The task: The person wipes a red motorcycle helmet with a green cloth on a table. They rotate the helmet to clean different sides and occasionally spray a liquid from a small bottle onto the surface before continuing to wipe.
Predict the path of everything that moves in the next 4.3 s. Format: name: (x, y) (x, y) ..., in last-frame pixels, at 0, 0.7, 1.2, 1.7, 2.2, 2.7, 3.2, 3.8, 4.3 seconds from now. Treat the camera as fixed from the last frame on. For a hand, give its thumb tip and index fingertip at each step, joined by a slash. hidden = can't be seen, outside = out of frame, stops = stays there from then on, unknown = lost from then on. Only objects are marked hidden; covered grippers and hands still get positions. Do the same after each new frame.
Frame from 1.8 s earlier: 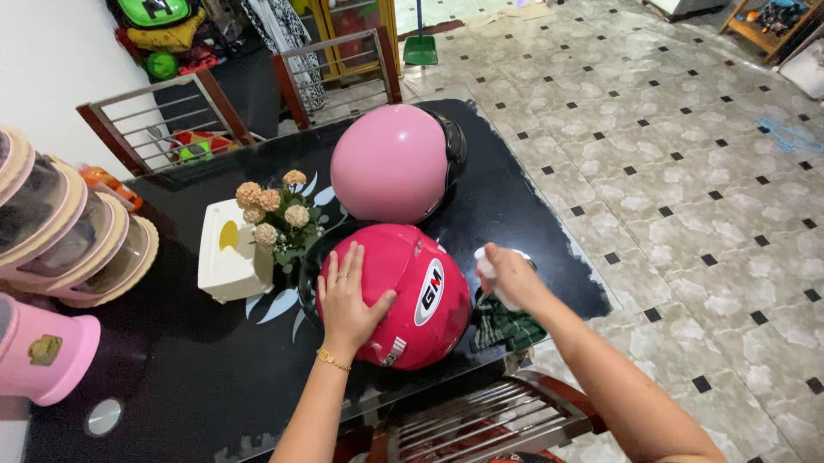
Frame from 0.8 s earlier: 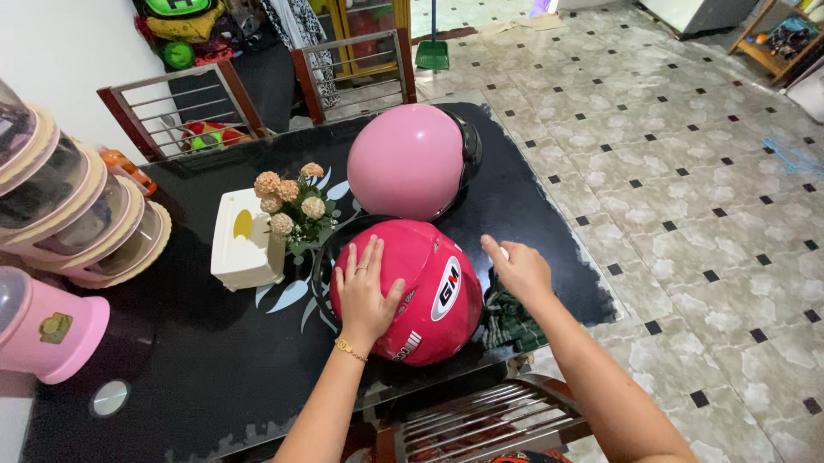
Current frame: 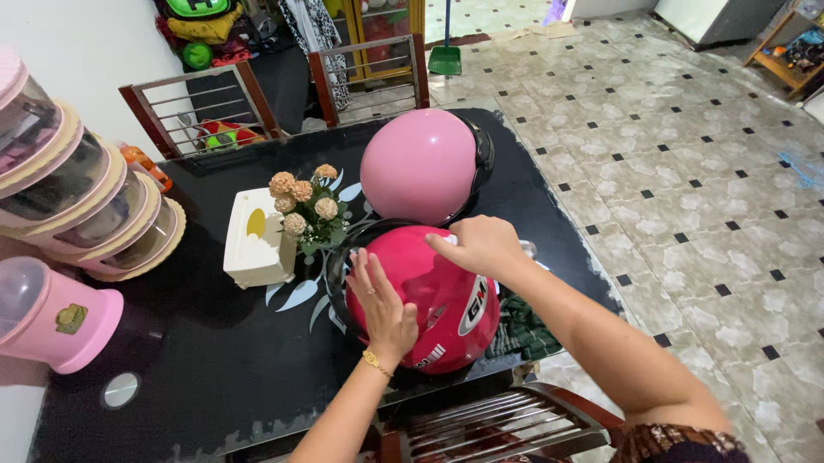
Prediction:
red motorcycle helmet: (421, 298) (423, 299) (424, 291) (424, 287) (422, 289) (420, 291) (416, 282) (416, 292) (419, 288)
green plaid cloth: (527, 327) (527, 327) (527, 327) (527, 327) (521, 257) (449, 192) (450, 308) (482, 226) (438, 337)
small clear spray bottle: (489, 247) (512, 240) (558, 229) (552, 244) stops
left hand: (415, 303)/(369, 255) (419, 300)/(377, 252) (422, 285)/(400, 245) (414, 279)/(405, 246) (401, 277)/(372, 244) (399, 283)/(373, 251) (389, 282)/(370, 255) (387, 283)/(369, 255) (397, 283)/(390, 250)
right hand: (430, 242)/(462, 248) (462, 227)/(487, 239) (540, 225)/(554, 212) (540, 247)/(577, 243) (494, 290)/(498, 261) (435, 218)/(432, 205) (436, 378)/(408, 373) (483, 254)/(487, 241) (435, 390)/(404, 383)

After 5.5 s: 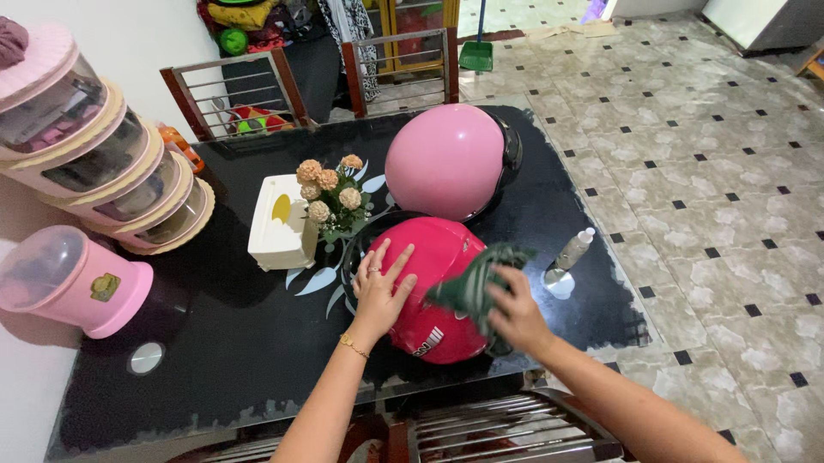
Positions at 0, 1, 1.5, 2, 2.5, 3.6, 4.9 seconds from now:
red motorcycle helmet: (431, 288) (446, 285) (446, 295) (443, 294) (444, 295) (450, 287) (456, 283)
green plaid cloth: (479, 288) (454, 276) (451, 234) (488, 261) (419, 249) (450, 249) (466, 248)
left hand: (416, 278)/(412, 249) (429, 331)/(388, 285) (443, 334)/(399, 287) (437, 330)/(392, 289) (440, 329)/(395, 290) (438, 305)/(396, 265) (533, 369)/(555, 330)
right hand: (487, 311)/(489, 282) (421, 318)/(421, 290) (450, 253)/(464, 233) (469, 243)/(479, 223) (393, 282)/(380, 262) (423, 293)/(411, 263) (433, 290)/(419, 257)

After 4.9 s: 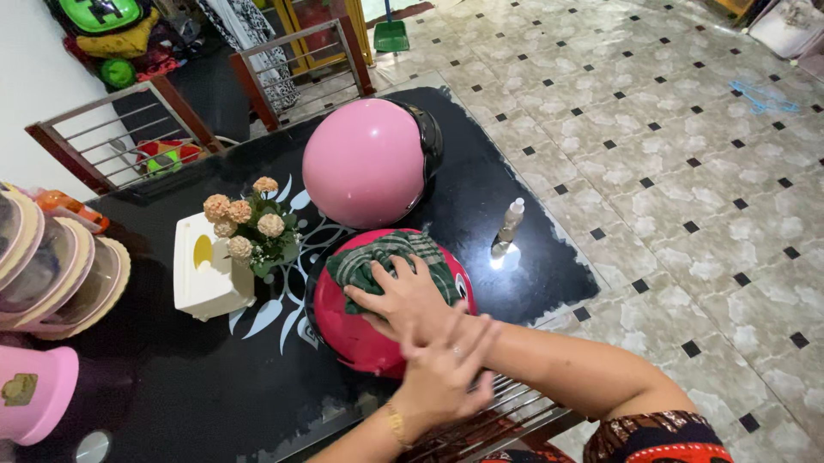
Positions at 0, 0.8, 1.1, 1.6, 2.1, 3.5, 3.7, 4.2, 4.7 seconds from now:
red motorcycle helmet: (390, 304) (396, 304) (394, 304) (395, 308) (389, 308) (368, 300) (361, 303) (365, 290) (359, 304)
green plaid cloth: (393, 264) (431, 249) (466, 258) (436, 259) (468, 275) (415, 274) (410, 272) (357, 317) (403, 263)
left hand: (483, 374)/(495, 331) (411, 283)/(367, 249) (410, 285)/(373, 253) (409, 287)/(373, 254) (399, 283)/(361, 254) (321, 262)/(316, 247) (315, 257)/(316, 245) (314, 267)/(316, 246) (307, 270)/(310, 250)
right hand: (368, 316)/(344, 287) (413, 233)/(408, 214) (467, 247)/(470, 239) (414, 235)/(409, 217) (469, 258)/(461, 243) (411, 279)/(412, 239) (402, 273)/(402, 238) (361, 369)/(341, 356) (389, 242)/(391, 220)

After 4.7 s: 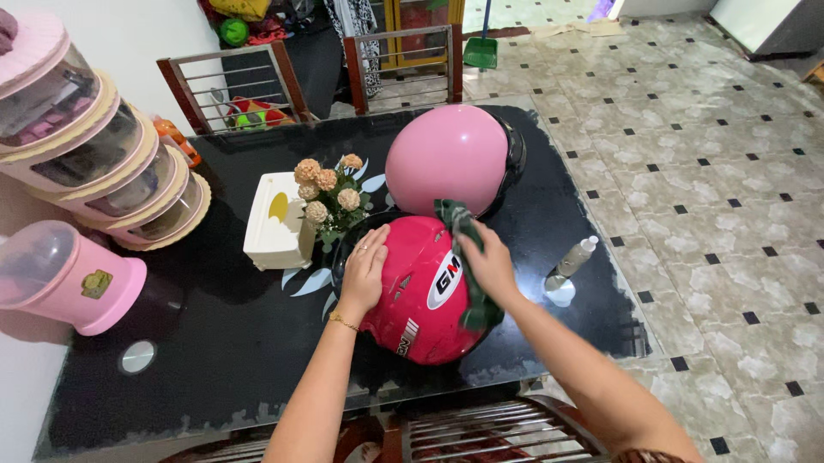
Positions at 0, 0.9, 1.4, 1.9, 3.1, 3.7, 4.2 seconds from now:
green plaid cloth: (469, 264) (491, 275) (423, 295) (422, 260) (394, 264) (381, 268) (488, 254)
left hand: (383, 246)/(388, 229) (382, 249)/(388, 232) (381, 251)/(386, 231) (339, 237)/(387, 228) (327, 253)/(348, 233) (394, 344)/(348, 282) (396, 347)/(343, 285)
right hand: (461, 240)/(467, 221) (486, 248)/(476, 240) (402, 346)/(383, 326) (405, 308)/(399, 272) (380, 326)/(366, 287) (357, 326)/(347, 287) (488, 234)/(473, 237)

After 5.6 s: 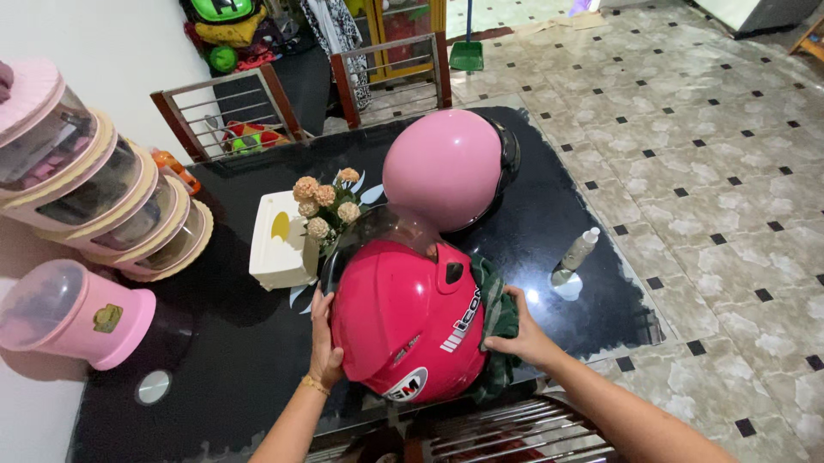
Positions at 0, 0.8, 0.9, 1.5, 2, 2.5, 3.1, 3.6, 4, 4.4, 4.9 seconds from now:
red motorcycle helmet: (406, 315) (419, 319) (415, 318) (396, 322) (390, 319) (402, 323) (403, 321) (391, 319) (387, 317) (390, 319) (392, 322)
green plaid cloth: (497, 322) (407, 281) (400, 279) (437, 287) (456, 302) (470, 301) (485, 307) (458, 337) (453, 317) (477, 336) (471, 324)
left hand: (340, 348)/(330, 291) (370, 307)/(365, 273) (364, 310)/(353, 274) (360, 321)/(335, 282) (359, 319)/(329, 281) (367, 332)/(345, 286) (369, 331)/(364, 273) (394, 286)/(361, 256) (403, 276)/(368, 249) (409, 277)/(374, 250) (412, 273)/(374, 249)
right hand: (486, 342)/(498, 289) (381, 330)/(371, 294) (386, 333)/(374, 296) (422, 339)/(420, 302) (446, 342)/(452, 306) (468, 297)/(474, 269) (476, 264)/(476, 252) (463, 374)/(451, 352) (456, 359)/(443, 332) (490, 374)/(467, 355) (477, 354)/(458, 332)

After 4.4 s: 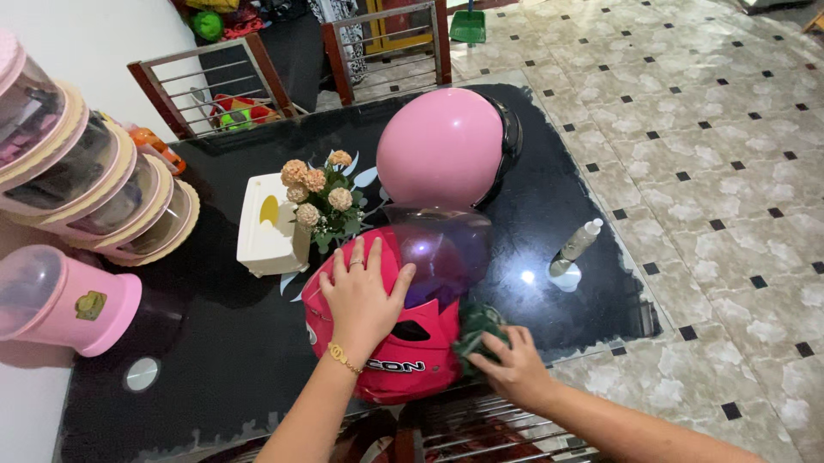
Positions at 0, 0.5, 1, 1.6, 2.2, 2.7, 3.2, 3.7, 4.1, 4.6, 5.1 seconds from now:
red motorcycle helmet: (389, 314) (391, 317) (419, 329) (440, 333) (469, 320) (477, 324) (480, 322) (476, 332) (476, 325) (476, 326) (482, 316)
green plaid cloth: (478, 331) (472, 319) (499, 283) (467, 260) (488, 282) (492, 262) (499, 329) (458, 237) (485, 317) (503, 242) (499, 344)
left hand: (409, 271)/(373, 240) (412, 267)/(373, 240) (407, 313)/(396, 266) (438, 338)/(425, 287) (494, 356)/(461, 310) (463, 334)/(440, 284) (440, 342)/(419, 290) (432, 344)/(408, 290) (421, 352)/(402, 295) (426, 332)/(403, 288) (429, 338)/(418, 289)
right hand: (490, 369)/(467, 350) (477, 349)/(459, 327) (504, 274)/(507, 244) (456, 289)/(454, 265) (488, 319)/(480, 288) (495, 293)/(493, 267) (466, 389)/(454, 362) (453, 237)/(454, 229) (461, 382)/(445, 356) (498, 241)/(502, 225) (491, 401)/(467, 395)

